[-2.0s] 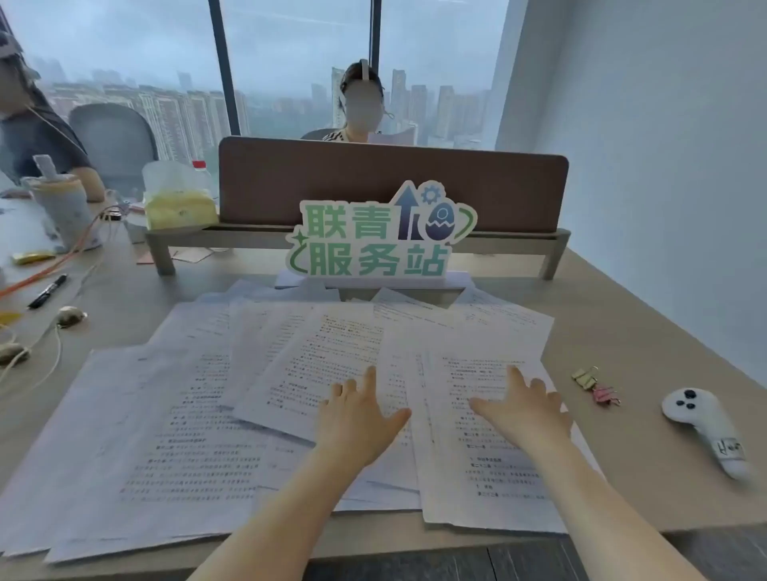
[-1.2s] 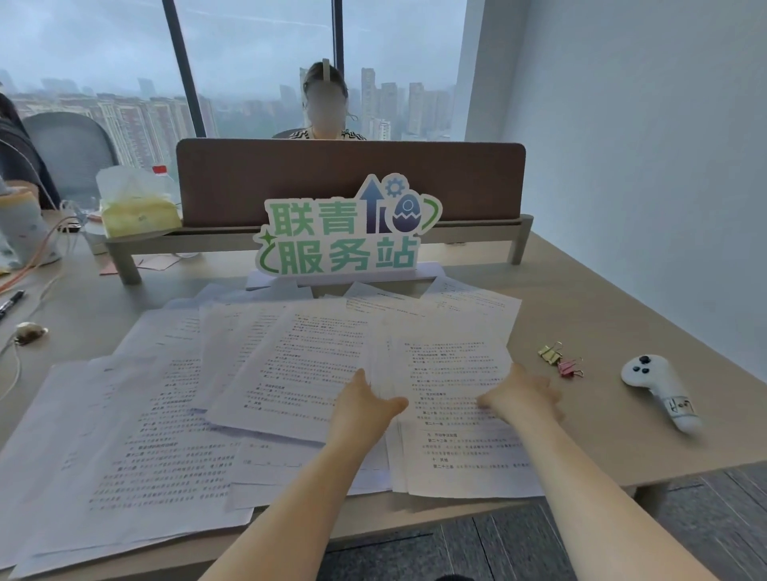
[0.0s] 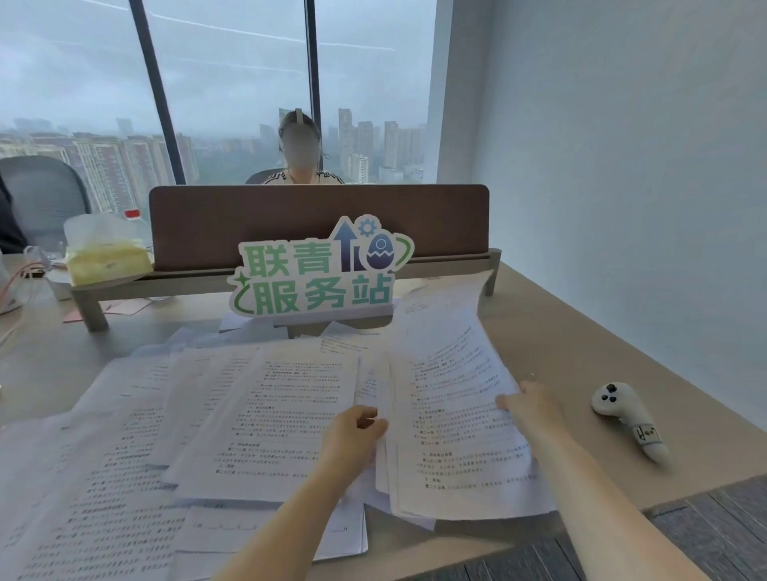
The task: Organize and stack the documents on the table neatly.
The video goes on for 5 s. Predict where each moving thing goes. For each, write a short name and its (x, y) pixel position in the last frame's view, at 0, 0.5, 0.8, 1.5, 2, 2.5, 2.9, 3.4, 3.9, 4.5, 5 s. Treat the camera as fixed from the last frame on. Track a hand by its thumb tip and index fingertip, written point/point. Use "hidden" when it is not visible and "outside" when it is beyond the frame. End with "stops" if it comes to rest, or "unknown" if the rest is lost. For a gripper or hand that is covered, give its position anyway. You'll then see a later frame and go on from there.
first batch of printed white documents: (455, 413) (481, 375) (479, 353) (443, 429) (425, 446) (427, 417) (412, 303) (414, 326) (432, 336) (435, 353) (460, 437)
left hand: (385, 419)/(380, 411) (390, 353)/(367, 342) (396, 329)/(369, 321) (375, 401)/(367, 387) (367, 428)/(354, 415) (360, 400)/(361, 380) (357, 315)/(356, 302) (345, 296)/(327, 282) (377, 331)/(367, 313) (384, 379)/(387, 376) (407, 435)/(406, 424)
right hand: (498, 400)/(500, 404) (549, 348)/(543, 344) (552, 326)/(546, 318) (488, 411)/(480, 410) (483, 437)/(484, 431) (479, 410)/(467, 406) (476, 333)/(466, 325) (495, 297)/(477, 293) (528, 280)/(493, 296) (474, 364)/(466, 359) (506, 431)/(499, 430)

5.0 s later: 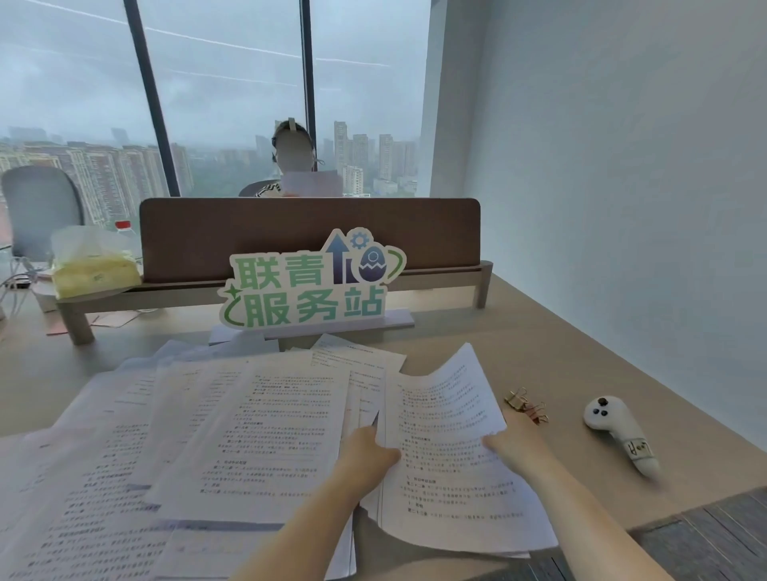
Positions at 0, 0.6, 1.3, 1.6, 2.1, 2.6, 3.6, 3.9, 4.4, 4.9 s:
first batch of printed white documents: (449, 455) (464, 463) (433, 455) stops
thick batch of printed white documents: (264, 443) (264, 443) (264, 443) (204, 464) (190, 453) (180, 445) (275, 375) (312, 359) (361, 293) (333, 229)
left hand: (397, 451)/(397, 439) (413, 458)/(402, 446) (282, 451)/(259, 415) (255, 469)/(217, 434) (249, 463)/(213, 437) (243, 458)/(216, 434) (250, 403)/(216, 394) (269, 423)/(260, 415) (303, 346)/(277, 330) (309, 292)/(285, 277)
right hand: (497, 446)/(491, 446) (511, 452)/(506, 439) (344, 428)/(358, 417) (342, 423)/(354, 416) (334, 416)/(344, 416) (323, 430)/(323, 427) (387, 388)/(392, 379) (412, 377)/(419, 374) (429, 314)/(430, 309) (422, 268)/(416, 259)

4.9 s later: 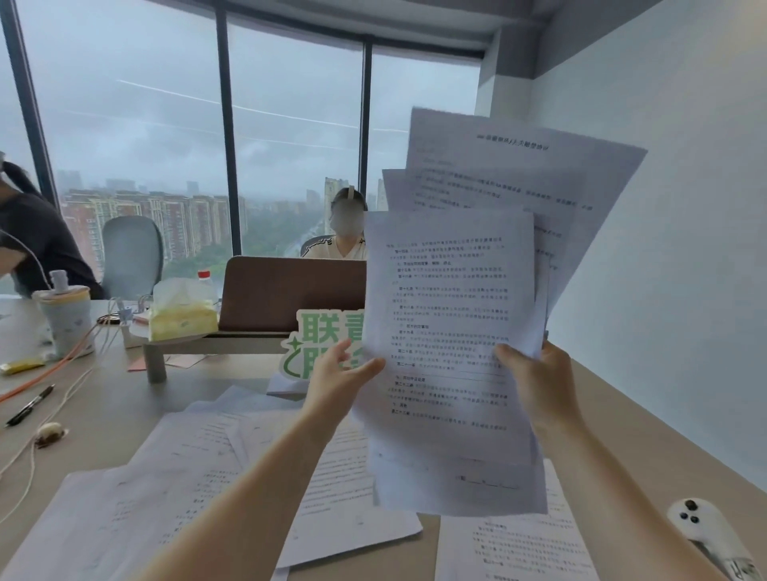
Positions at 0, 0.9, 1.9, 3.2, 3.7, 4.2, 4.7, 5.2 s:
thick batch of printed white documents: (455, 329) (406, 396) (434, 435) (446, 464) (380, 452) (369, 468) (341, 482) (333, 474)
left hand: (383, 359)/(358, 341) (361, 399)/(344, 386) (313, 503)/(268, 485) (233, 419)/(236, 427) (310, 450)/(312, 445) (257, 486)/(233, 474) (181, 555)/(113, 551) (138, 539)/(132, 543)
right hand: (497, 346)/(493, 337) (437, 391)/(440, 373) (469, 412)/(468, 422) (480, 437)/(480, 433) (434, 418)/(432, 429) (404, 457)/(406, 448) (377, 462)/(378, 453) (368, 461)/(369, 451)

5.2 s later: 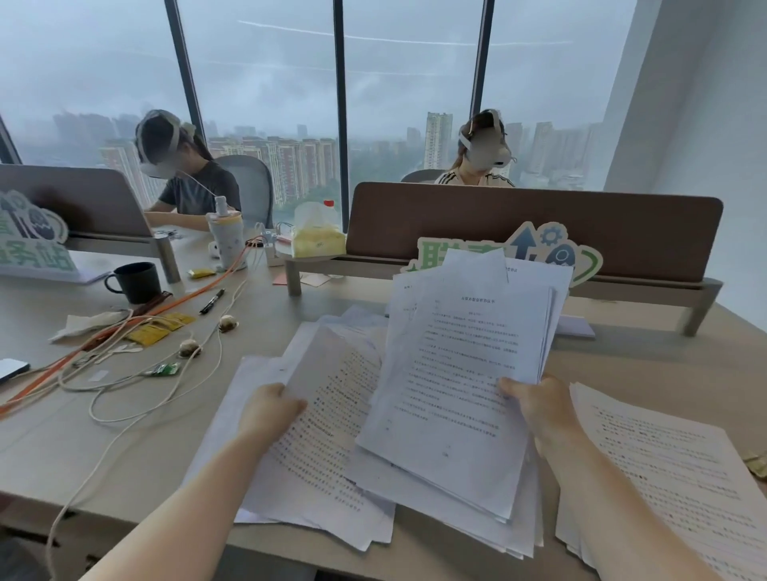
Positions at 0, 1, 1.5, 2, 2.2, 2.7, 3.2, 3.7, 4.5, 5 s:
thick batch of printed white documents: (458, 389) (420, 393) (421, 383) (434, 398) (435, 399) (441, 406) (458, 409) (422, 404) (437, 347) (489, 363)
left hand: (300, 406)/(296, 408) (333, 365)/(332, 361) (374, 362)/(354, 340) (281, 423)/(226, 417) (275, 431)/(218, 421) (254, 404)/(247, 393) (284, 326)/(282, 308) (363, 396)/(354, 392) (391, 346)/(375, 333) (421, 366)/(417, 355)
right hand: (496, 383)/(496, 375) (478, 378)/(470, 368) (464, 362)/(460, 348) (478, 377)/(474, 372) (475, 378)/(471, 373) (483, 386)/(478, 378) (486, 403)/(479, 391) (493, 389)/(480, 375) (489, 346)/(484, 333) (546, 370)/(540, 359)

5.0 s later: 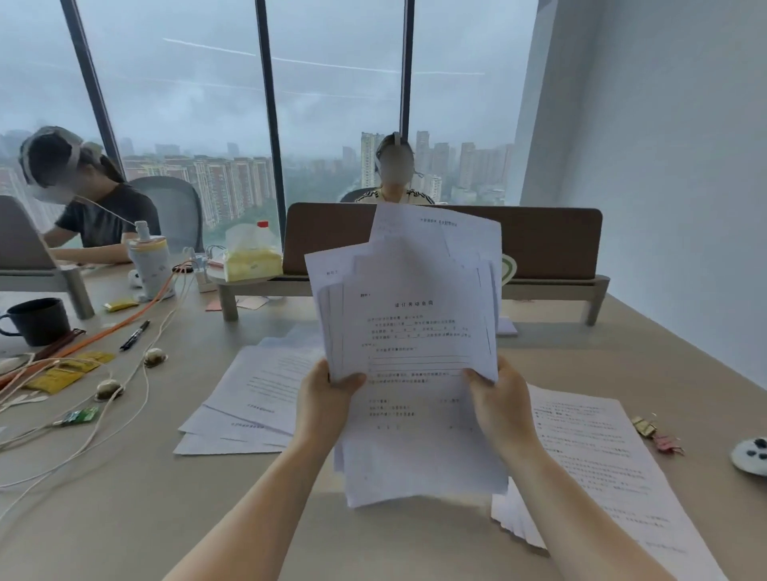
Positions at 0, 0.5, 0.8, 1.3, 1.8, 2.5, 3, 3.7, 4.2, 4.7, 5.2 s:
thick batch of printed white documents: (417, 365) (567, 389) (585, 436) (583, 457) (559, 437) stops
white documents with contract cover page: (252, 395) (252, 395) (252, 395) (252, 395) (252, 395) (320, 382) (313, 381) (331, 381) (312, 399) (303, 396) (309, 357)
left hand: (359, 377)/(354, 367) (501, 378)/(491, 367) (520, 412)/(513, 401) (521, 432)/(515, 425) (459, 410)/(446, 396) (293, 421)/(268, 397) (299, 431)/(283, 412) (356, 423)/(327, 446) (285, 425)/(238, 421) (285, 423)/(264, 411) (291, 397)/(281, 376)
right hand: (469, 366)/(464, 357) (618, 382)/(614, 367) (634, 421)/(631, 407) (633, 452)/(633, 452) (551, 431)/(558, 404) (387, 408)/(422, 391) (402, 408)/(421, 405) (405, 393)/(413, 391) (368, 414)/(375, 412) (350, 415)/(355, 418) (374, 373)/(382, 394)

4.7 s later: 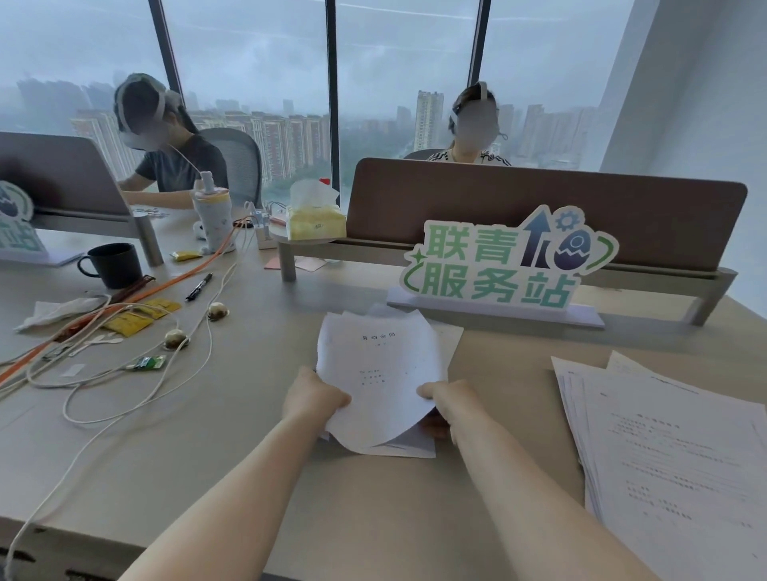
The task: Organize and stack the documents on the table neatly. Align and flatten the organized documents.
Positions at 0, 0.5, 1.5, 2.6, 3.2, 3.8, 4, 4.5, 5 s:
first batch of printed white documents: hidden hidden hidden hidden hidden outside outside outside (643, 406)
thick batch of printed white documents: (677, 461) (677, 461) (677, 461) (677, 461) (677, 461) outside outside outside (656, 401)
white documents with contract cover page: (381, 381) (396, 342) (463, 329) (704, 481) (706, 499) (677, 504) (673, 505) (648, 490) (652, 393)
left hand: (346, 398)/(325, 382) (359, 374)/(348, 350) (422, 357)/(401, 331) (616, 465)/(601, 471) (613, 474)/(601, 466) (607, 479)/(574, 460) (610, 479)/(577, 460) (571, 461)/(557, 448) (569, 368)/(548, 345)
right hand: (418, 399)/(421, 402) (449, 358)/(454, 382) (508, 344)/(507, 324) (763, 478)/(763, 462) outside (745, 499)/(763, 506) (732, 499)/(751, 503) (718, 499)/(712, 488) (730, 407)/(736, 403)

